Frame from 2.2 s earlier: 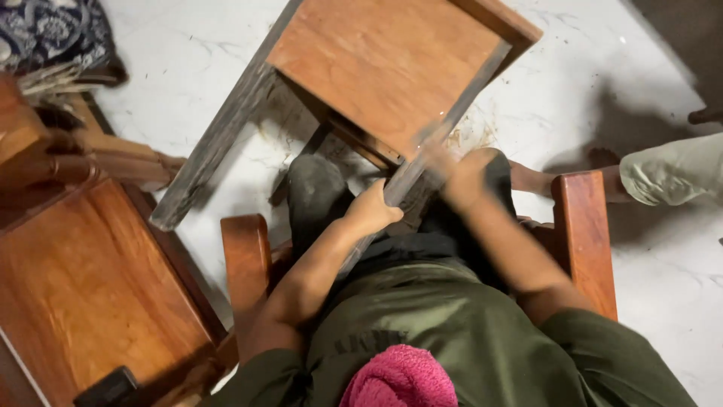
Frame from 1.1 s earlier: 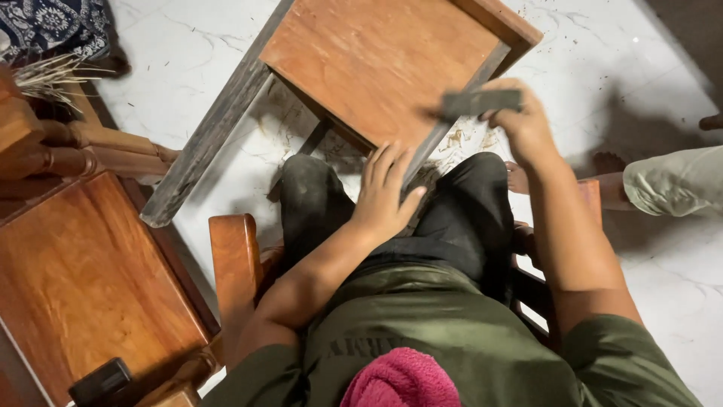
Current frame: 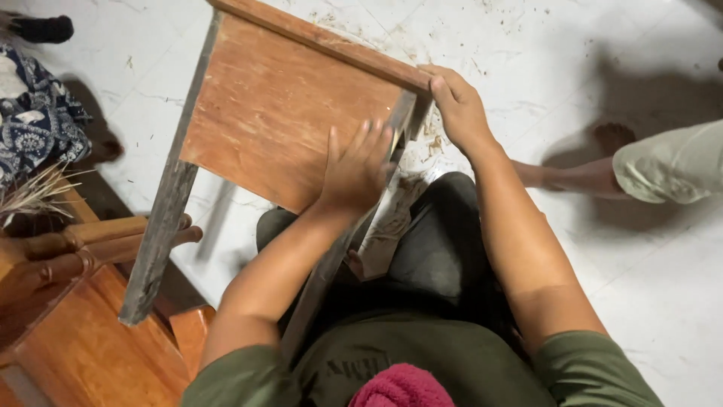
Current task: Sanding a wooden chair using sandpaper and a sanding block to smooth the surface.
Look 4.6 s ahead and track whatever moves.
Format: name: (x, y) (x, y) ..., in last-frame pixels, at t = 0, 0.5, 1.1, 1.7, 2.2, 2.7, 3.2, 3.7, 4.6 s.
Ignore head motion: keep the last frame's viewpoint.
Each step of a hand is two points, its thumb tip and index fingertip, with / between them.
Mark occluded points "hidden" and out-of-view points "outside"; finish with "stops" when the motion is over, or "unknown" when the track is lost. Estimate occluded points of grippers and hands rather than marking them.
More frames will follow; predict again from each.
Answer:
wooden chair with dark gray legs: (277, 141) (279, 146) (285, 147) (285, 151) (278, 155) (282, 157) (278, 160) (277, 168) (279, 173)
sanding block with dark sandpaper: (378, 149) (391, 119) (399, 115) (393, 126) (354, 202) (339, 215) (370, 169) (383, 134) (362, 178)
left hand: (388, 162)/(387, 129) (402, 140)/(398, 104) (406, 133)/(406, 97) (400, 148)/(403, 113) (372, 215)/(374, 186) (351, 231)/(355, 208) (381, 187)/(388, 163) (396, 152)/(393, 122) (363, 188)/(368, 155)

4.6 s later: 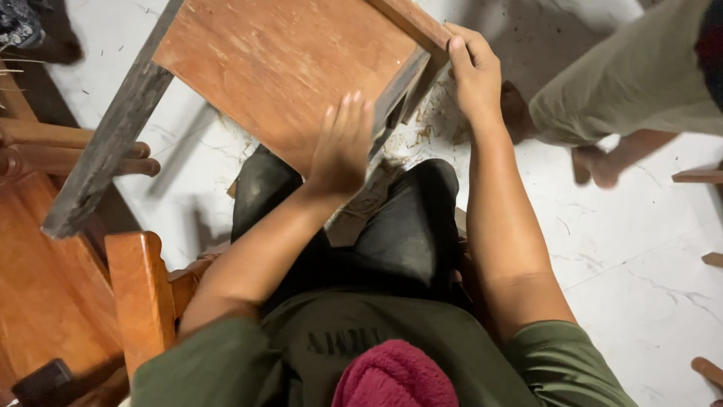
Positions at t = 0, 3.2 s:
wooden chair with dark gray legs: (269, 96) (267, 80)
sanding block with dark sandpaper: (356, 127) (362, 83)
left hand: (354, 139)/(369, 102) (381, 96)/(385, 58)

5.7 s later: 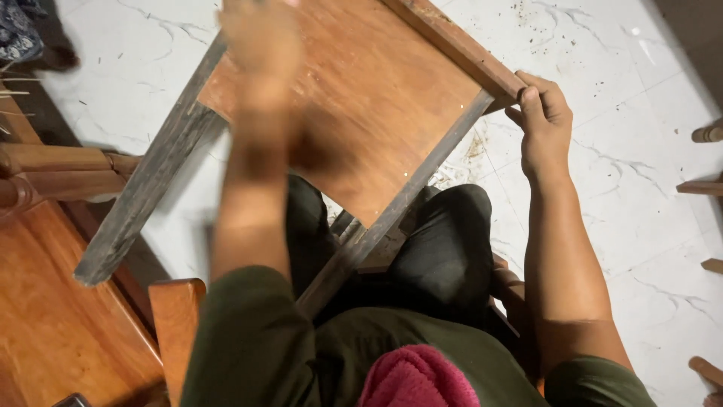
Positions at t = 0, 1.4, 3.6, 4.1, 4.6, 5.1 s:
sanding block with dark sandpaper: (254, 17) (446, 116) (417, 180) (427, 99) (411, 72) (470, 104)
left hand: (324, 29)/(342, 6) (451, 146)/(454, 111) (432, 219)/(422, 213) (433, 139)/(440, 120) (410, 100)/(424, 90) (470, 138)/(481, 106)

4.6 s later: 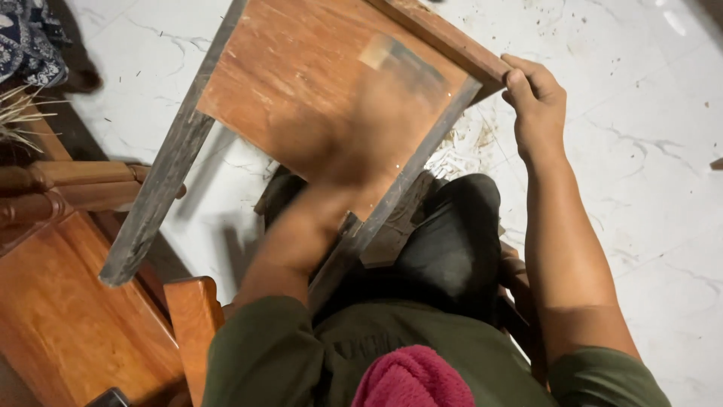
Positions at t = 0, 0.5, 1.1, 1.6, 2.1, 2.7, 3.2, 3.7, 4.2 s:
wooden chair with dark gray legs: (316, 124) (315, 117) (318, 138) (309, 142) (304, 146) (310, 147) (302, 150) (304, 145) (310, 133)
sanding block with dark sandpaper: (401, 66) (459, 93) (407, 161) (396, 149) (385, 159) (336, 251) (361, 215) (428, 101) (454, 120)
left hand: (402, 93)/(416, 82) (462, 127)/(470, 93) (414, 190)/(421, 164) (347, 290)/(329, 240) (346, 292)/(331, 250) (343, 290)/(329, 253) (340, 297)/(327, 247) (341, 294)/(329, 246) (353, 293)/(345, 243)
right hand: (513, 70)/(505, 61) (515, 73)/(506, 61) (460, 141)/(464, 115) (393, 183)/(388, 158) (479, 152)/(464, 120) (351, 261)/(341, 247) (382, 218)/(376, 208) (422, 139)/(426, 125) (412, 160)/(442, 127)

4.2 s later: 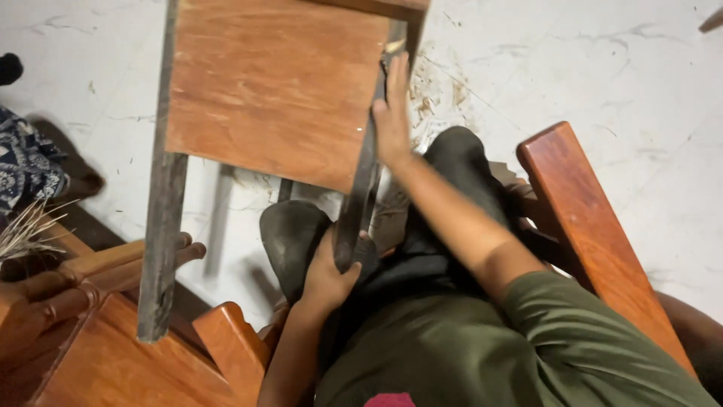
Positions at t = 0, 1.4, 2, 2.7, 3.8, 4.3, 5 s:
wooden chair with dark gray legs: (269, 124) (287, 147) (271, 151) (287, 171) (250, 127) (256, 147) (264, 141)
sanding block with dark sandpaper: (393, 59) (355, 227) (350, 192) (344, 191) (331, 232) (325, 266) (353, 173)
left hand: (366, 261)/(343, 219) (356, 307)/(328, 275) (353, 302)/(324, 277) (347, 304)/(328, 278) (327, 257)/(318, 249) (283, 277)/(316, 262) (239, 264)/(246, 239)
right hand: (371, 113)/(386, 71) (347, 250)/(340, 244) (356, 213)/(337, 215) (349, 205)/(325, 196) (341, 237)/(323, 227) (331, 278)/(322, 262) (335, 202)/(352, 146)

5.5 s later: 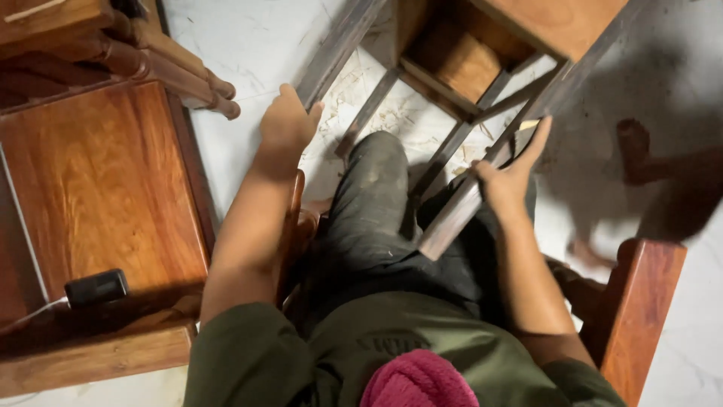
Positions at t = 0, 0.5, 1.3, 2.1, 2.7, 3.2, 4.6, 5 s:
wooden chair with dark gray legs: (480, 62) (517, 88) (513, 93) (521, 121) (517, 120) (510, 122) (472, 107) (463, 102)
sanding block with dark sandpaper: (525, 138) (653, 114) (392, 190) (432, 140) (416, 191) (417, 201) (393, 201) (400, 194)
left hand: (320, 104)/(294, 102) (418, 146)/(389, 144) (374, 118)/(398, 130) (418, 120)/(411, 102) (419, 120)/(407, 103) (414, 149)/(401, 139) (360, 104)/(386, 106) (352, 98)/(372, 95)
right hand: (480, 161)/(552, 116) (602, 151)/(675, 88) (385, 205)/(382, 174) (429, 146)/(441, 121) (421, 193)/(429, 167) (419, 186)/(428, 161) (385, 204)/(430, 165) (388, 198)/(429, 159)

